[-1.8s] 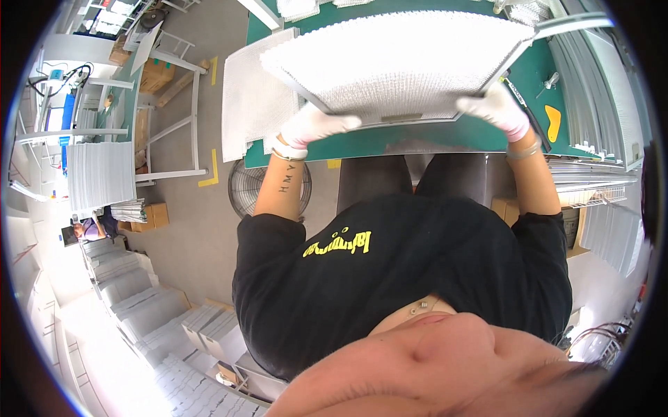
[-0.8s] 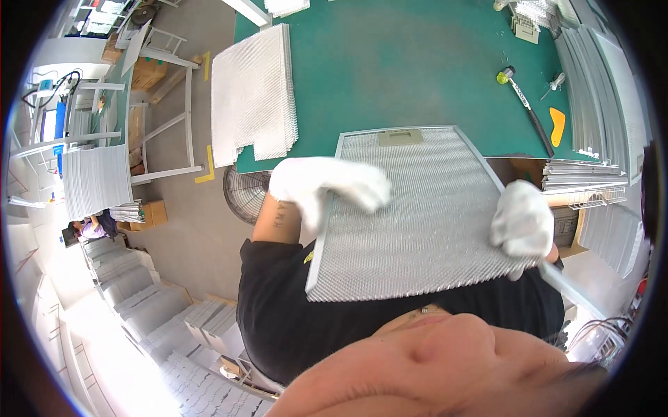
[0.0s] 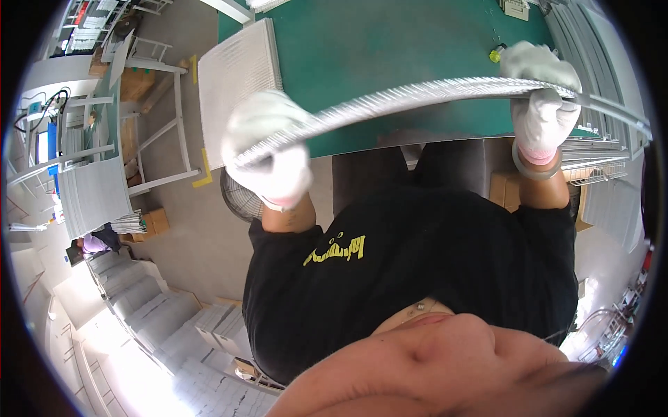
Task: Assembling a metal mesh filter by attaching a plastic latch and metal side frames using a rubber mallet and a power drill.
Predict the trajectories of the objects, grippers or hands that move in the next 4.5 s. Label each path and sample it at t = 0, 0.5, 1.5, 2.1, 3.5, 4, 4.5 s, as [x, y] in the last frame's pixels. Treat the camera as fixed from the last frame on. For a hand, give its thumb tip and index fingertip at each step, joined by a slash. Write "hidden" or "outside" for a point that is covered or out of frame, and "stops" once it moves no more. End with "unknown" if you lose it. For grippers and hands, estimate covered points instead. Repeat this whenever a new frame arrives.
metal-framed mesh filter: [412, 99] [423, 198] [379, 57] [400, 81] [395, 71] [381, 94] [368, 84]
left hand: [312, 147]/[295, 133] [349, 148]/[364, 126] [276, 77]/[270, 68] [277, 111]/[276, 97] [292, 82]/[285, 72] [289, 79]/[216, 80] [288, 66]/[231, 66]
right hand: [550, 95]/[526, 70] [536, 223]/[530, 183] [426, 92]/[449, 65] [533, 51]/[510, 33] [523, 33]/outside [442, 48]/[390, 19] [426, 27]/[345, 18]

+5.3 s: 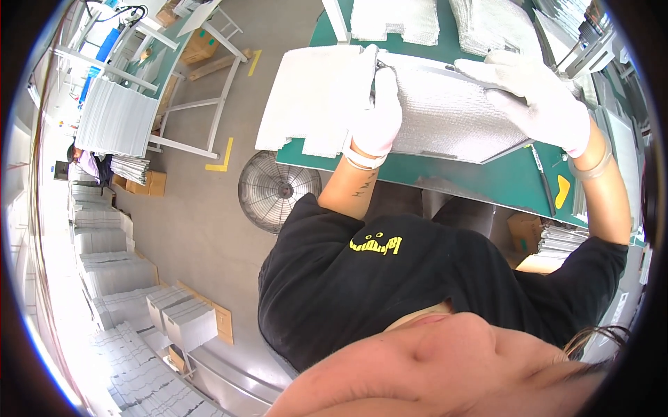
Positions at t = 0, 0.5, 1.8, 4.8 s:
metal-framed mesh filter: [444, 109] [447, 114] [456, 88] [461, 84]
left hand: [386, 73]/[369, 51] [385, 77]/[377, 61] [523, 127]/[517, 110] [528, 122]/[536, 101]
right hand: [498, 93]/[466, 63] [495, 101]/[466, 74] [600, 200]/[614, 170] unknown

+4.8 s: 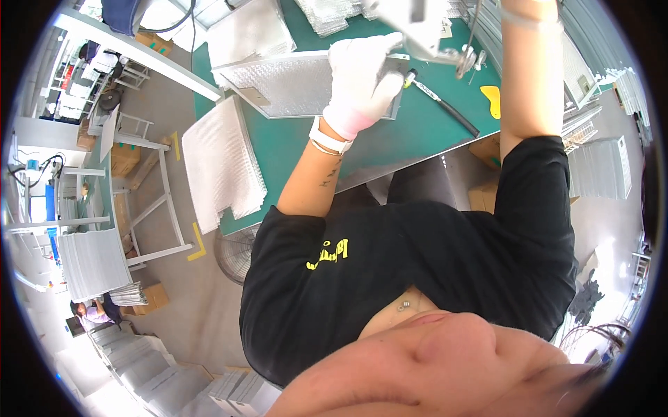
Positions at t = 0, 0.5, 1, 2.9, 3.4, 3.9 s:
power drill with gray screw feeder: hidden [409, 21] [407, 31] hidden hidden [355, 16]
left hand: [398, 71]/[395, 46] [373, 61]/[386, 50] [372, 63]/[388, 55] [414, 71]/[389, 70] [407, 69]/[402, 68] [410, 71]/[412, 63]

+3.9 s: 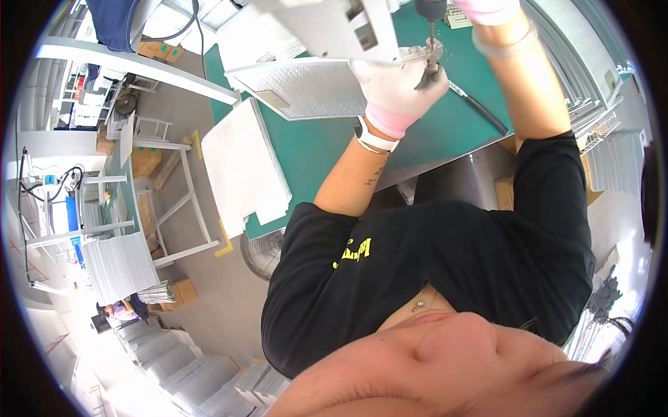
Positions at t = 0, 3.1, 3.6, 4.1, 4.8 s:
metal-framed mesh filter: [329, 89] [451, 203] [445, 198] [438, 183] [573, 35]
power drill with gray screw feeder: [371, 21] [457, 87] [430, 60] [398, 24] outside
left hand: [433, 71]/[435, 63] [440, 193]/[436, 181] [430, 186]/[419, 176] [434, 150]/[422, 125] [273, 198]/[241, 198]

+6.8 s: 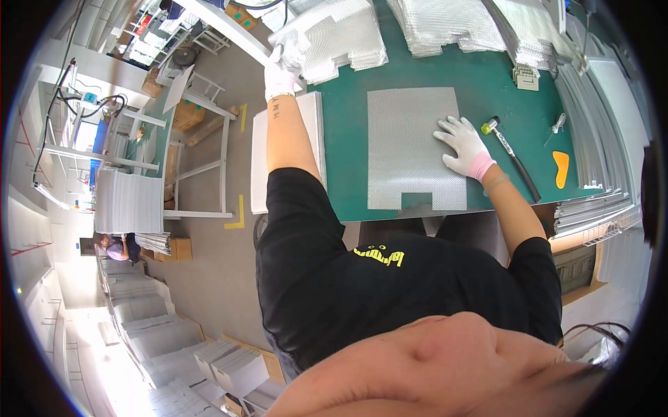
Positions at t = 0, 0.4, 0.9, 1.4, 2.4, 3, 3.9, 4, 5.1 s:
notched metal mesh sheet: [332, 36] [384, 109] [412, 143] stops
notched metal mesh sheet: [444, 21] [444, 21] [444, 21] [444, 21] [444, 21] [444, 21] [436, 7] [431, 5] [461, 10]
left hand: [281, 49]/[286, 43] [336, 157]/[335, 137] [390, 199]/[366, 178] [391, 198]/[368, 177] [392, 199]/[385, 175] [375, 205]/[355, 174] unknown
right hand: [447, 156]/[438, 134] [468, 130]/[458, 108] [471, 174]/[478, 140] [466, 176]/[467, 152] [489, 77]/[492, 66] [467, 22]/[481, 16] [465, 20]/[471, 13] [458, 13]/outside outside

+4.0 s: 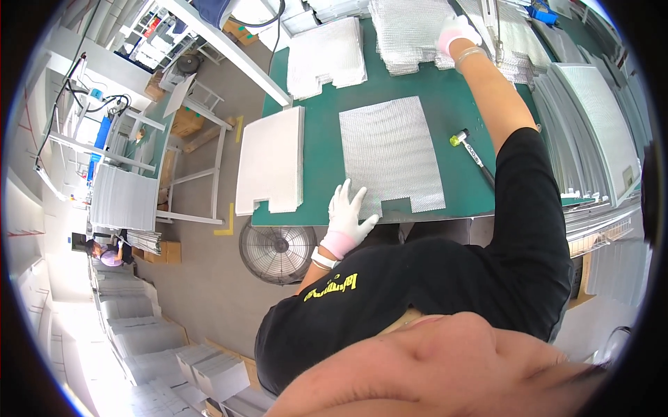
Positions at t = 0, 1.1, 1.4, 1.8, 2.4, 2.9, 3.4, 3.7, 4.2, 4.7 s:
notched metal mesh sheet: [414, 29] [440, 34] [416, 41] [437, 38] [377, 147] [387, 156] stops
left hand: [373, 219]/[362, 187] [376, 209]/[370, 182] [348, 164]/[349, 149] [362, 163]/[367, 151] [360, 201]/[346, 190] [367, 199]/[353, 186] [367, 199]/[353, 183] [365, 197]/[356, 177] [370, 196]/[361, 177] [358, 217]/[357, 212]
right hand: [449, 37]/[460, 25] [491, 14]/[483, 1] [466, 35]/[463, 21] [490, 32]/[490, 20] [442, 191]/[442, 169] [441, 193]/[441, 175] [440, 192]/[441, 178] [443, 191]/[445, 179] [355, 69]/[365, 56] [386, 70]/[383, 66]

